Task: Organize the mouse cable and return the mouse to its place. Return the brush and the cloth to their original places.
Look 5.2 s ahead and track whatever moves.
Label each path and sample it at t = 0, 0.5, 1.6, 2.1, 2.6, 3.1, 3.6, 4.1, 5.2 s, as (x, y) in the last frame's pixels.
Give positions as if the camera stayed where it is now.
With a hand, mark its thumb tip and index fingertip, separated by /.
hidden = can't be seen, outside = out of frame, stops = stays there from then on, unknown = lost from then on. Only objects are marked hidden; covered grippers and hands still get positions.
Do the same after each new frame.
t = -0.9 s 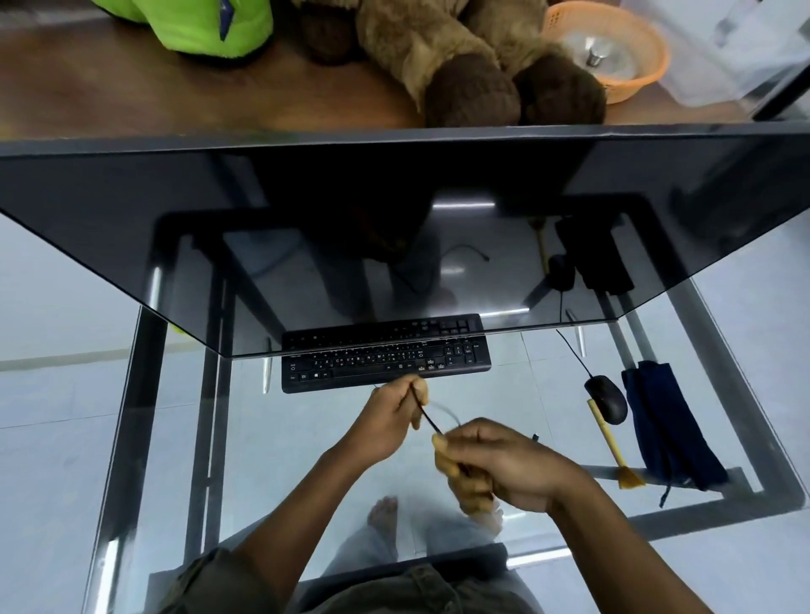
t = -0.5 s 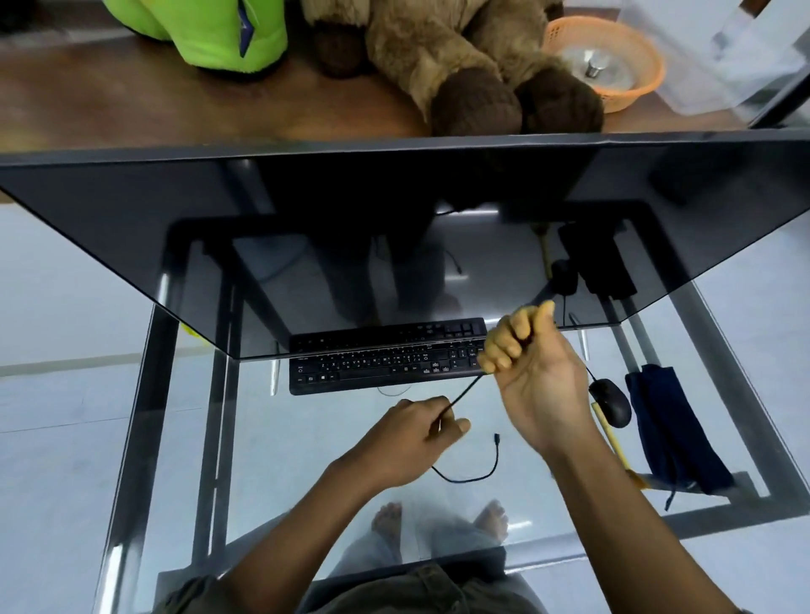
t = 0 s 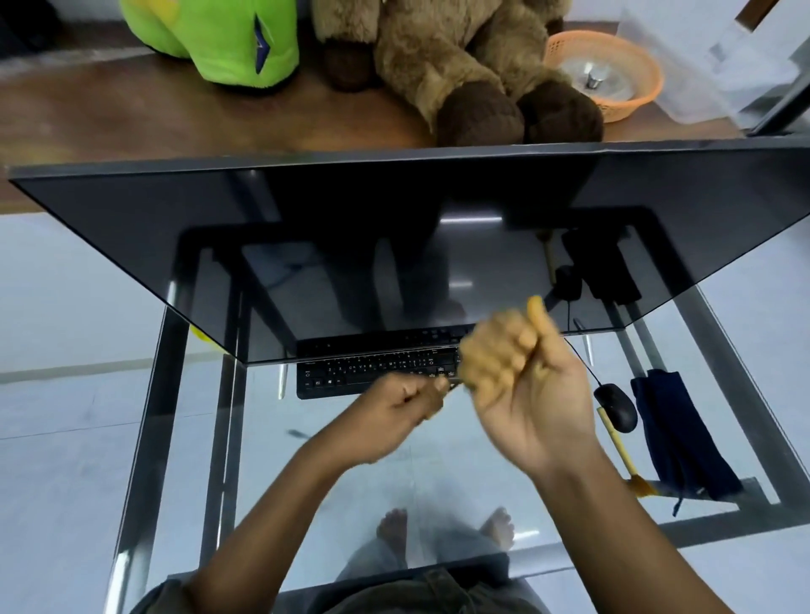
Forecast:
thin black cable: (456, 385) (470, 381) (465, 401) (492, 413) (513, 401) (554, 400) (523, 385) (510, 367) (503, 347)
black computer mouse: (616, 408) (616, 408) (616, 408) (616, 408) (616, 408) (616, 408) (616, 408) (596, 386) (550, 347)
dark blue cloth: (682, 437) (682, 437) (682, 437) (682, 437) (682, 437) (682, 437) (682, 437) (682, 437) (664, 418)
left hand: (447, 383)/(420, 423) (425, 377)/(402, 418) (458, 404)/(474, 380) (461, 392)/(473, 402) (494, 378)/(509, 395) (566, 393)/(553, 395) (525, 381)/(526, 388) (515, 366)/(517, 373) (630, 377)/(614, 375)
right hand: (520, 295)/(515, 349) (513, 298)/(501, 343) (465, 425)/(498, 432) (472, 405)/(491, 436) (525, 385)/(515, 387) (574, 379)/(564, 391) (617, 441)/(617, 429) (610, 405)/(614, 394) (675, 451)/(688, 437)

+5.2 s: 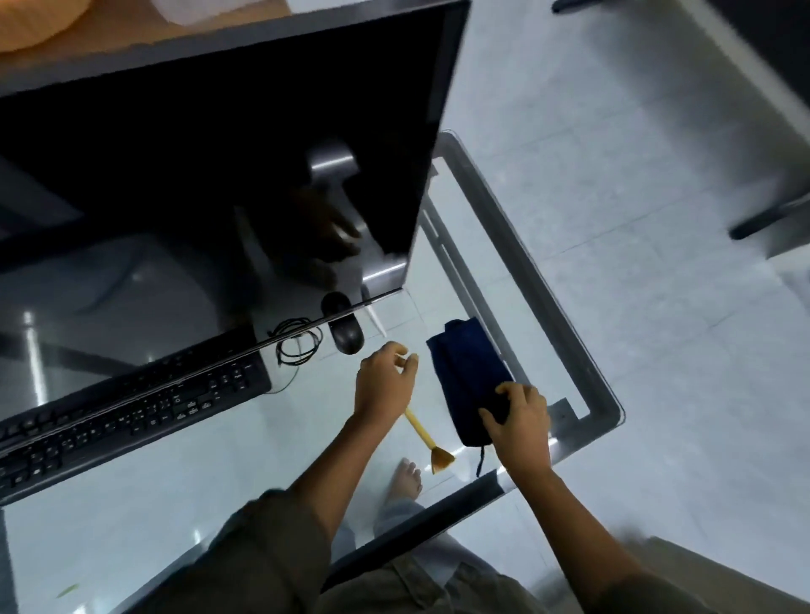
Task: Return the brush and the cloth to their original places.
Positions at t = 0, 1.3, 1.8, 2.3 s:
small yellow brush: (419, 428) (446, 451) (421, 421) (480, 350)
dark blue cloth: (471, 380) (482, 345) stops
left hand: (416, 354)/(405, 352) (453, 392)/(442, 417) (405, 360)/(399, 363) (436, 363)/(427, 340)
right hand: (482, 414)/(495, 394) (501, 399)/(498, 387) (416, 434)/(422, 415) (480, 358)/(483, 347)

